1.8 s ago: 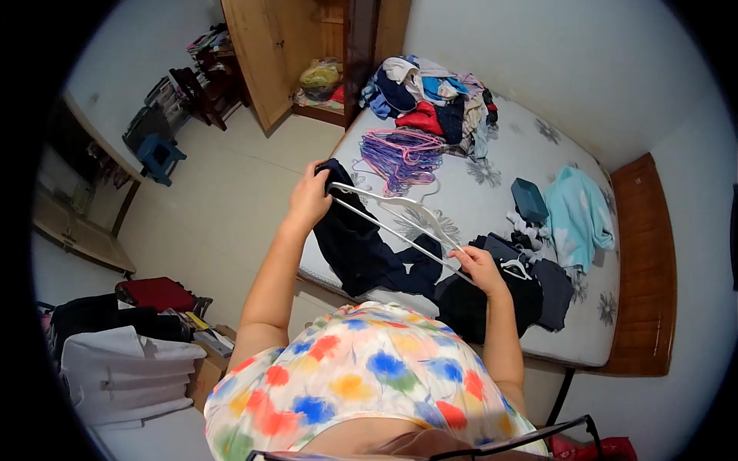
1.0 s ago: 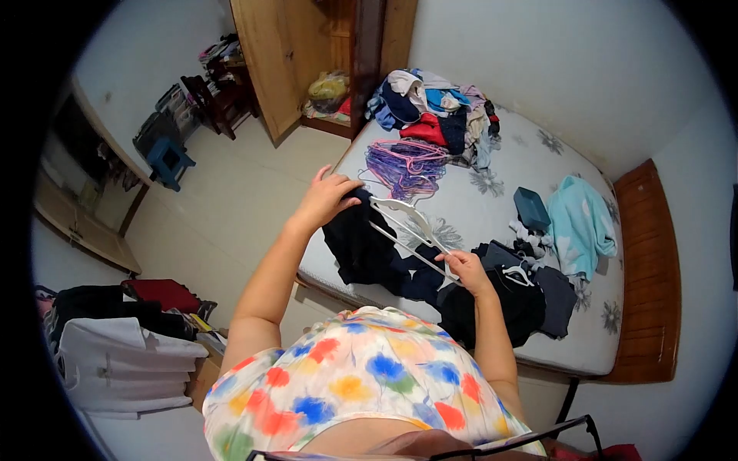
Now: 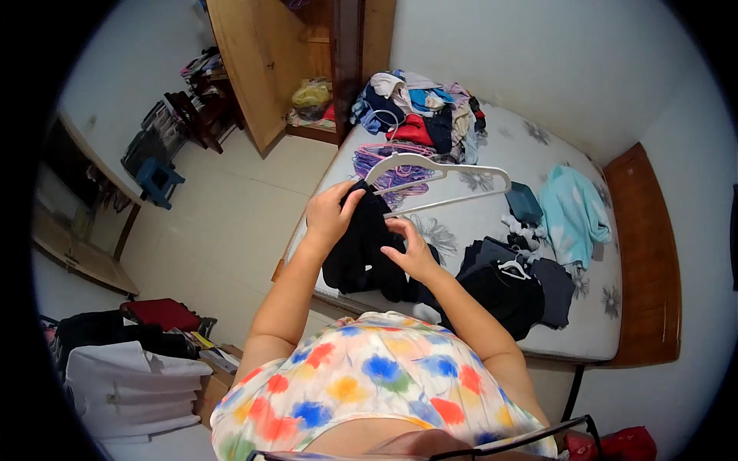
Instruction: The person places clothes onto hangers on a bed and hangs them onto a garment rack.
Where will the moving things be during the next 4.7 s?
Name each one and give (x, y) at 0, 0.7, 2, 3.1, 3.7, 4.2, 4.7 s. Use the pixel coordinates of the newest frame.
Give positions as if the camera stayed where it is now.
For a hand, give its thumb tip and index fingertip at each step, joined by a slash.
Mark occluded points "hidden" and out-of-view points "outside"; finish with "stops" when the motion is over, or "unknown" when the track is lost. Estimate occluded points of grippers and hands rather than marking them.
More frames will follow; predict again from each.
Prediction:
navy trousers: (367, 248) (363, 253) (369, 266) (417, 266) (445, 265) (492, 276) (485, 274)
white hanger: (421, 175) (386, 185) (376, 209) (437, 221) (486, 254) (487, 264) (474, 283)
black trousers on a hanger: (503, 300) (503, 300) (503, 300) (503, 300) (503, 300) (503, 300) (538, 271)
white-striped navy trousers on a hanger: hidden hidden hidden hidden hidden (561, 277) (541, 288)
left hand: (361, 191)/(356, 184) (310, 197)/(305, 194) (323, 219)/(317, 210) (380, 214)/(375, 208) (484, 246)/(487, 250) (486, 251)/(485, 257) (471, 272)/(471, 278)
right hand: (384, 248)/(390, 221) (449, 246)/(437, 238) (439, 224)/(438, 213) (477, 264)/(487, 249) (507, 287)/(509, 286) (523, 280)/(521, 275) (511, 274)/(519, 262)

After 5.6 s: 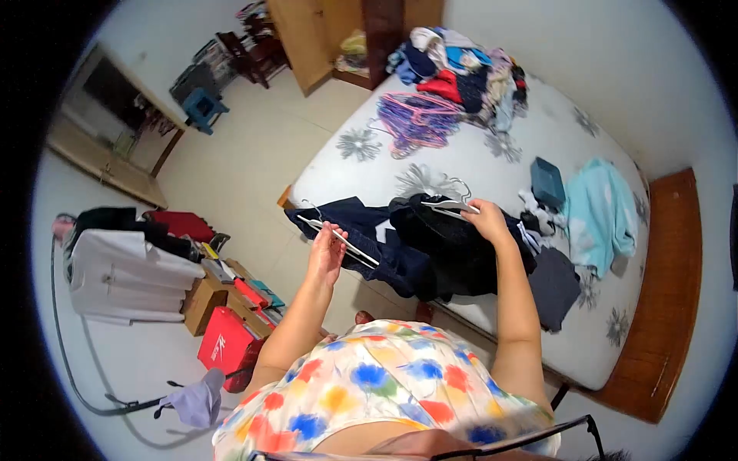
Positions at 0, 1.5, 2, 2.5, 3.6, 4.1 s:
navy trousers: (367, 244) (137, 250) (122, 252) (111, 277) (108, 267) (109, 262)
white hanger: (338, 239) (116, 241) (94, 263) (88, 294) stops
black trousers on a hanger: (452, 248) (153, 211) (107, 222) (96, 250) (88, 249) (84, 256)
white-striped navy trousers on a hanger: (521, 251) (130, 185) (97, 205) (80, 261) (68, 233) (68, 233)
left hand: (325, 223)/(334, 227) (112, 243)/(113, 234) (88, 271)/(89, 258) (85, 304)/(85, 290) (83, 302)/(83, 290) (84, 297)/(82, 286)
right hand: (463, 214)/(466, 210) (123, 217)/(119, 214) (120, 199)/(110, 200) (87, 228)/(87, 224) (87, 246)/(84, 250) (94, 237)/(92, 237)

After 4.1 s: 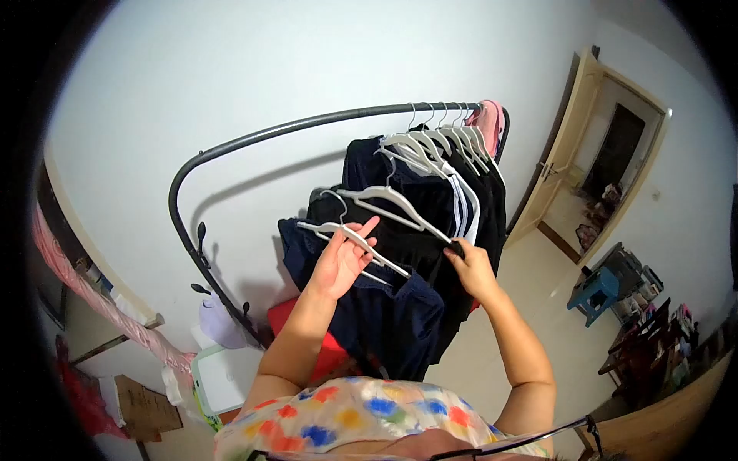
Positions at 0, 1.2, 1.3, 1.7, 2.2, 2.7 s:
navy trousers: (381, 317) (365, 311) (370, 308) (387, 287) (371, 252) (366, 257)
white hanger: (349, 240) (352, 234) (354, 225) (379, 206) (373, 149) (368, 160)
black trousers on a hanger: (406, 248) (387, 210) stops
left hand: (338, 228)/(359, 225) (344, 224)/(364, 218) (347, 215)/(368, 211) (354, 215)/(379, 205) (331, 279)/(336, 281) (338, 283)/(343, 287)
right hand: (446, 252)/(450, 243) (418, 251)/(425, 223) (410, 274)/(417, 246) (438, 253)/(447, 252) (421, 194)/(432, 195) (412, 224)/(425, 220)

